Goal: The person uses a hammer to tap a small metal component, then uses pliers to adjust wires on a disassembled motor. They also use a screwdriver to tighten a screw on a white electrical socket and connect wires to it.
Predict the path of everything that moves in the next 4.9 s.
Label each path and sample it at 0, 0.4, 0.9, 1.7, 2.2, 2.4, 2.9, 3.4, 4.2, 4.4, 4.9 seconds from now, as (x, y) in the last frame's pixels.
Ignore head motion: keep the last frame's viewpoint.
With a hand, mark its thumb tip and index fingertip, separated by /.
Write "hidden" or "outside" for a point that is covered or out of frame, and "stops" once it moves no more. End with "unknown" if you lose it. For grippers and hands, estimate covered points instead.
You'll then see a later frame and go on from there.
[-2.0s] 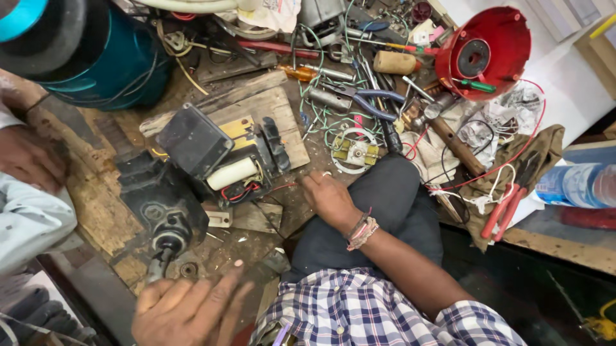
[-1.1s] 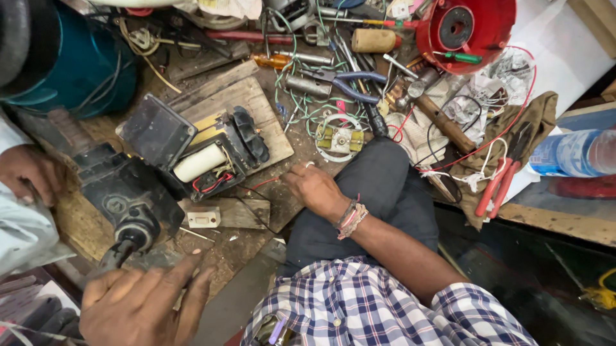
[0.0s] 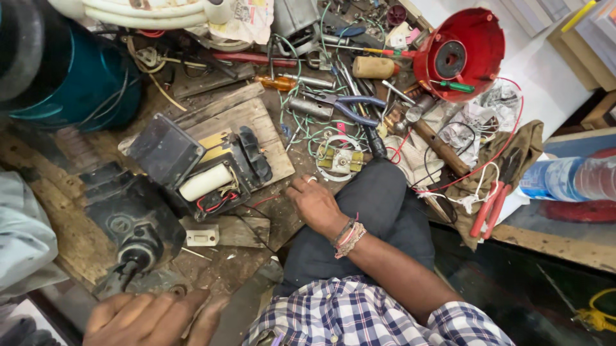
black electric pump motor with white capacitor: (171, 192) (164, 224) (153, 204) (159, 189) (176, 116) (173, 76) (179, 51) (185, 44) (190, 51) (193, 50) (188, 28)
small green screwdriver: (454, 86) (454, 86) (421, 103) (278, 146) (245, 61) (231, 17) (242, 18) outside hidden hidden hidden
left hand: (209, 301)/(196, 291) (192, 332)/(178, 326) (192, 305)/(179, 302) (214, 272)/(197, 265) (243, 199)/(226, 194) (243, 157)/(225, 151) (248, 130)/(232, 119) (249, 119)/(233, 112) (252, 124)/(236, 116) (255, 126)/(240, 117) (252, 101)/(238, 93)
right hand: (293, 198)/(286, 192) (283, 226)/(272, 216) (438, 98)/(439, 90) (301, 149)/(301, 137) (265, 82)/(263, 67) (253, 47)/(248, 28) (263, 43)/(250, 24) (256, 26)/(243, 5) (266, 55)/(256, 39) (266, 45)/(256, 27) (263, 35)/(255, 15)

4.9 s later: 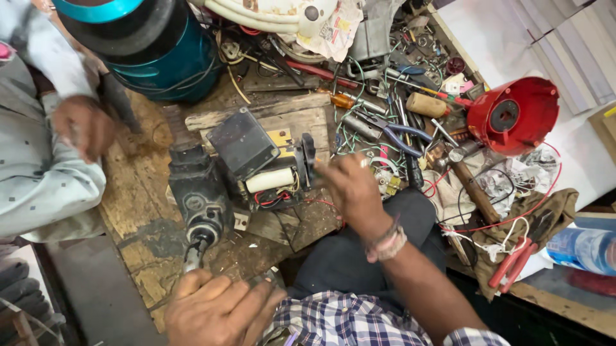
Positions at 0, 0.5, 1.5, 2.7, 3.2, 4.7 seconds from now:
black electric pump motor with white capacitor: (238, 181) (235, 166) (235, 132) (234, 114) (232, 108) (256, 106)
small green screwdriver: hidden (314, 159) (353, 125) (334, 121) stops
thin metal pin: hidden hidden hidden (323, 125) (317, 120) (316, 202)
left hand: (277, 292)/(264, 285) (277, 281)/(261, 275) (273, 241)/(255, 232) (276, 217)/(261, 211) (277, 211)/(263, 203) (312, 204)/(318, 195)
right hand: (319, 183)/(317, 166) (329, 181)/(319, 162) (364, 138)/(364, 127) (332, 130)/(337, 126) (323, 121)/(327, 118) (323, 201)/(321, 200)

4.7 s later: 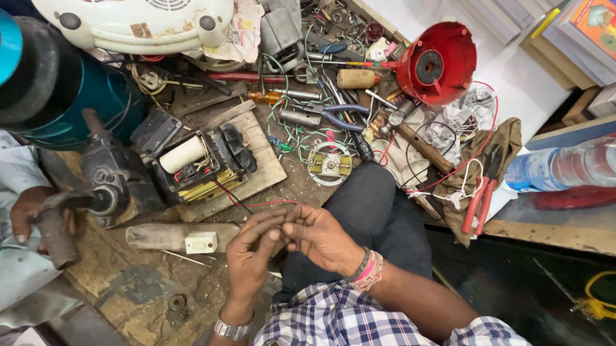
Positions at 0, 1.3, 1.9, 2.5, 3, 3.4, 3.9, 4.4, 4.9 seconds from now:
blue-handled long-nose pliers: (332, 112) (351, 171) (316, 178) (315, 176) (318, 177) (315, 175) stops
thin metal pin: (282, 227) hidden (291, 164) (291, 161) (291, 159) (291, 158) stops
left hand: (278, 231)/(282, 220) (288, 172)/(284, 168) (290, 172)/(287, 164) (288, 169)/(289, 165) (295, 164)/(303, 165) (288, 163)/(285, 155) (290, 161)/(288, 156) (285, 154)/(287, 155) (292, 161)/(291, 154)
right hand: (289, 224)/(287, 223) (352, 180)/(346, 174) (320, 200)/(320, 197) (315, 197)/(319, 196) (317, 196)/(318, 199) (316, 192)/(315, 197) (319, 192)/(313, 192) (314, 191)/(304, 183) (310, 189)/(312, 193)

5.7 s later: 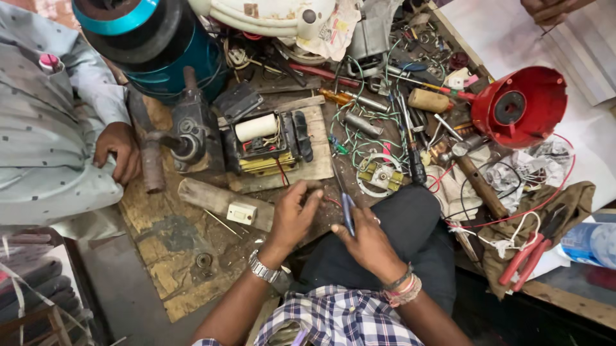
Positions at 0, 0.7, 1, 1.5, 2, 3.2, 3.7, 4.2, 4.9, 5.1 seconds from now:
blue-handled long-nose pliers: (345, 200) (333, 187) stops
wooden-handled hammer: (476, 180) (476, 180) (476, 180) (476, 180) (476, 180) (476, 180) (476, 180) (476, 180) (473, 167) (472, 166)
thin metal pin: (332, 163) (327, 165) (327, 140) (315, 133) (311, 139) (305, 139) hidden hidden hidden hidden
left hand: (318, 193)/(320, 187) (320, 170)/(325, 164) (259, 162)/(245, 140) (238, 172)/(227, 163) (246, 194)/(228, 193) (246, 195)/(228, 198) (246, 193)/(230, 191) (246, 195)/(232, 192) (246, 187)/(229, 181) (246, 184)/(237, 174)
right hand: (336, 227)/(349, 207) (335, 168)/(331, 161) (338, 140)/(337, 136) (323, 131)/(323, 124) (319, 142)/(318, 135) (317, 149)/(311, 139) (319, 150)/(313, 140) (324, 156)/(318, 147) (465, 164)/(472, 156) (464, 170)/(472, 162)

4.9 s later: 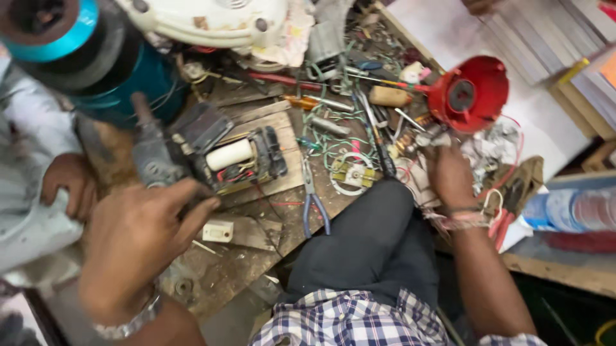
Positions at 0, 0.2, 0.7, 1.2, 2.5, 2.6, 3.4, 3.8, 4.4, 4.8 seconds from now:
black electric pump motor with white capacitor: (200, 161) (203, 161) (208, 152) (195, 147) stops
wooden-handled hammer: (438, 156) (436, 156) (403, 105) (343, 141) (304, 130) (302, 133) (297, 129) (296, 130) (349, 191) (350, 202)
left hand: (216, 207)/(197, 204) (216, 204)/(205, 196) (213, 173)/(205, 165) (301, 191)/(286, 164) (297, 153)/(271, 125) (300, 153)/(270, 125) (302, 157)/(270, 128) (301, 159)/(270, 127) (292, 162)/(265, 124) (358, 108)/(361, 106)
right hand: (431, 155)/(436, 146) (430, 160)/(436, 151) (384, 122)/(397, 104) (342, 165)/(345, 140) (315, 154)/(314, 118) (314, 157)/(311, 121) (310, 157)/(305, 119) (310, 159)/(307, 121) (357, 218)/(352, 189) (360, 227)/(354, 198)

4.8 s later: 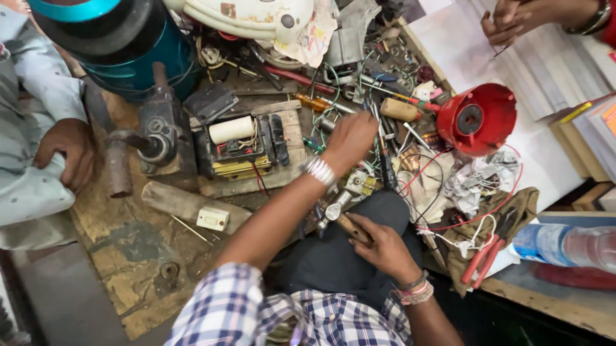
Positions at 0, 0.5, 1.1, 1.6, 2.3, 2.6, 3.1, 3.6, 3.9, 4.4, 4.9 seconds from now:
wooden-handled hammer: (346, 219) (355, 218) (354, 215) (371, 204) (374, 131) (329, 126) (309, 120) (300, 103) (292, 107) (298, 110) (332, 103)
steel punch rod: (342, 108) (309, 121) (267, 139) (265, 111) (269, 108) (271, 112) (275, 114) (274, 112) (275, 113) stops
left hand: (368, 128)/(370, 127) (377, 107)/(381, 99) (287, 150)/(285, 133) (281, 116)/(277, 101) (285, 116)/(281, 103) (286, 118)/(278, 105) (287, 119)/(276, 110) (288, 117)/(281, 101) (289, 117)/(277, 107) (291, 118)/(278, 103) (292, 118)/(286, 99)
right hand: (352, 244)/(350, 215) (356, 239)/(356, 210) (354, 238)/(357, 209) (363, 230)/(370, 202) (371, 170)/(387, 120) (346, 169)/(343, 111) (331, 167)/(322, 108) (328, 156)/(313, 92) (321, 157)/(304, 96) (329, 160)/(312, 102) (351, 154)/(354, 95)

